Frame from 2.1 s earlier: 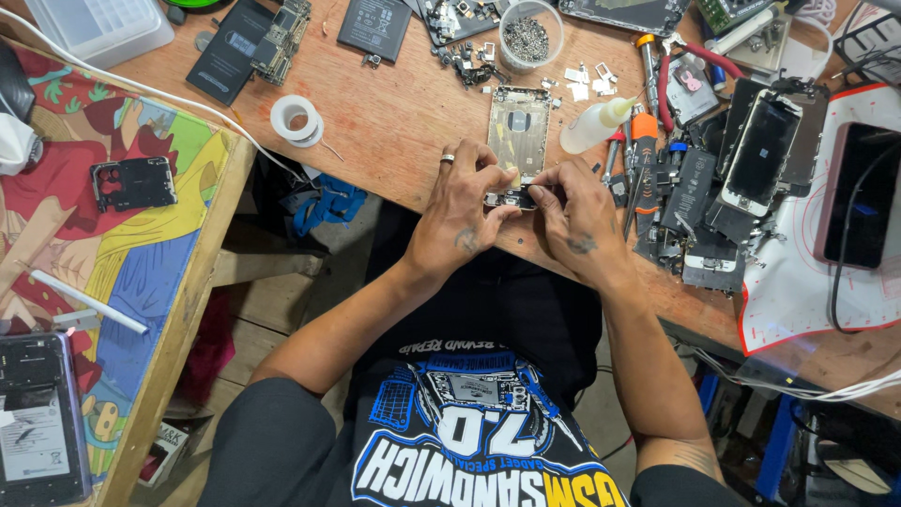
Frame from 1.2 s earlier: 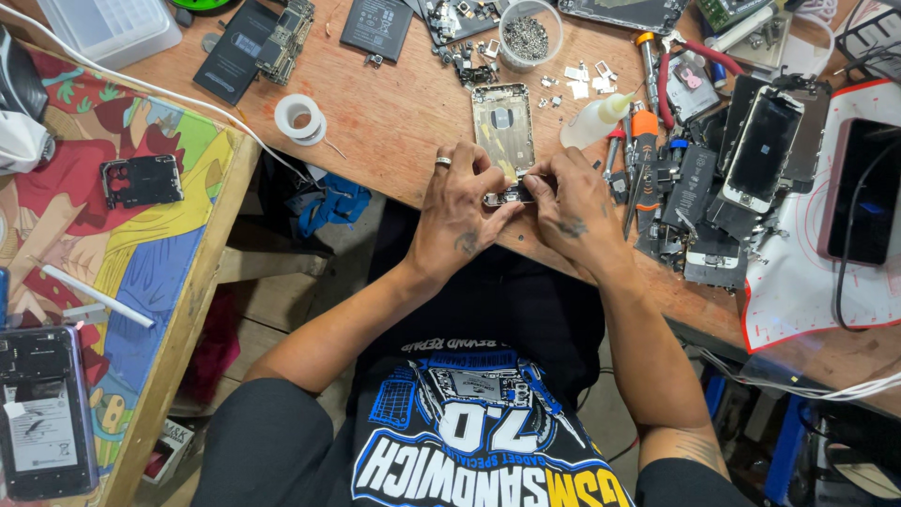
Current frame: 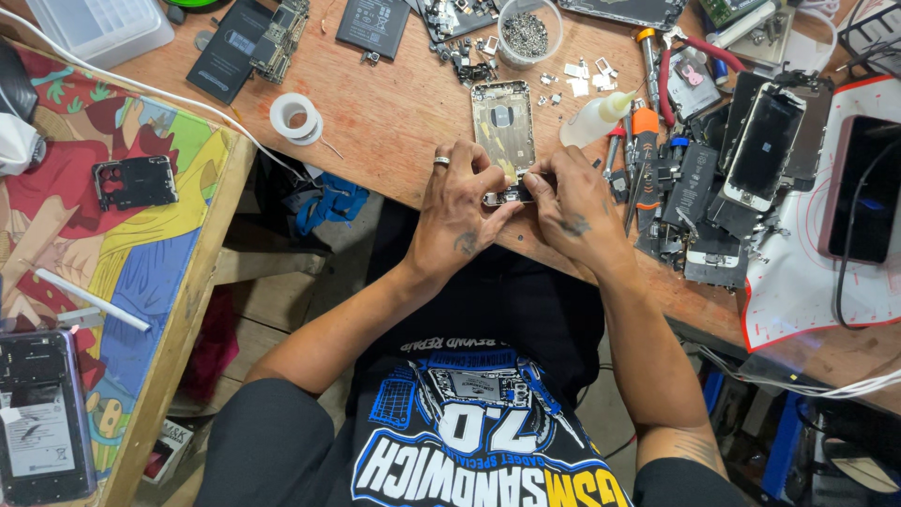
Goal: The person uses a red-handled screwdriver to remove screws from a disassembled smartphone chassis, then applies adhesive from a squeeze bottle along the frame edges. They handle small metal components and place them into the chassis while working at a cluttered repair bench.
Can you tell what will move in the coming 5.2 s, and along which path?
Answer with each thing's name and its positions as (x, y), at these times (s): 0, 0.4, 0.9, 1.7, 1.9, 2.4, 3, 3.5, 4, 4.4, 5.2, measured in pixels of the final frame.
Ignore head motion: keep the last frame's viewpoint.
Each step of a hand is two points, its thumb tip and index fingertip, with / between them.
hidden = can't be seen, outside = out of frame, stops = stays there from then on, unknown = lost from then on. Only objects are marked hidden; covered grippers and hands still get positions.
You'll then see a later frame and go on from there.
left hand: (517, 209)/(499, 190) (517, 208)/(499, 190) (516, 209)/(500, 172) (517, 209)/(500, 188) (517, 208)/(500, 185) (515, 210)/(501, 183) (513, 207)/(501, 186) (515, 212)/(505, 176) (515, 209)/(503, 177) (512, 213)/(502, 176) (509, 209)/(502, 191)

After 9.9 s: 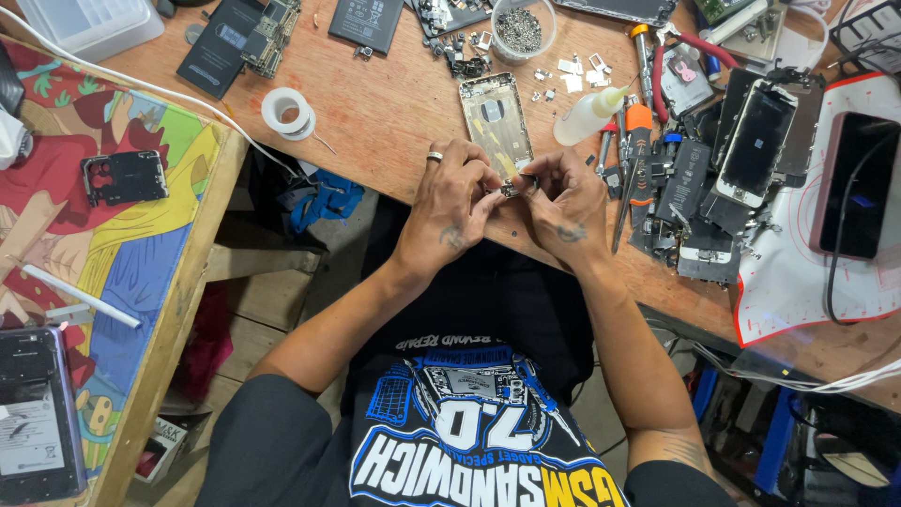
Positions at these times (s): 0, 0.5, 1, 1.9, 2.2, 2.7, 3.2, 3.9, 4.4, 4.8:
left hand: (496, 198)/(492, 189) (494, 196)/(491, 190) (495, 198)/(491, 190) (491, 185)/(486, 181) (491, 185)/(490, 166) (491, 201)/(493, 169) (488, 196)/(490, 186) (493, 185)/(488, 185) stops

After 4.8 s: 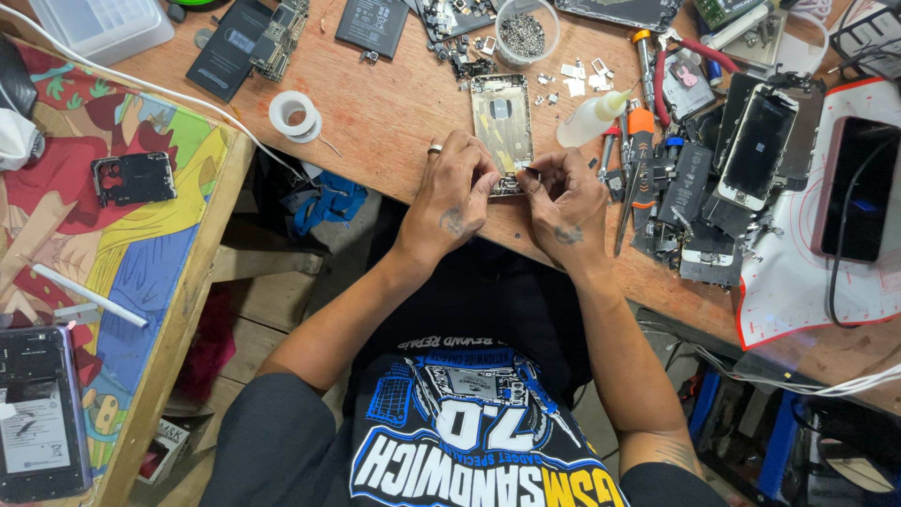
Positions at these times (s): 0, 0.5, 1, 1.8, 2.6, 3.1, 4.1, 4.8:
gold metal smartphone chassis: (503, 134) (501, 134) (499, 134) (492, 133) (493, 144) (491, 149) (503, 138) (465, 134)
black charging port flex cable: (514, 180) (524, 175) (534, 169) (657, 181) (685, 226) (679, 219) (666, 214) (666, 214)
left hand: (495, 177)/(491, 176) (481, 164)/(493, 159) (491, 182)/(496, 167) (477, 156)/(463, 128) (466, 150)/(462, 127) (467, 155)/(455, 121) (470, 154)/(458, 125) (466, 147)/(466, 140)
right hand: (520, 173)/(536, 173) (536, 167)/(548, 157) (546, 160)/(556, 151) (682, 187)/(696, 174) (713, 216)/(730, 210) (701, 216)/(743, 194) (521, 168)/(537, 136) (499, 181)/(504, 159)

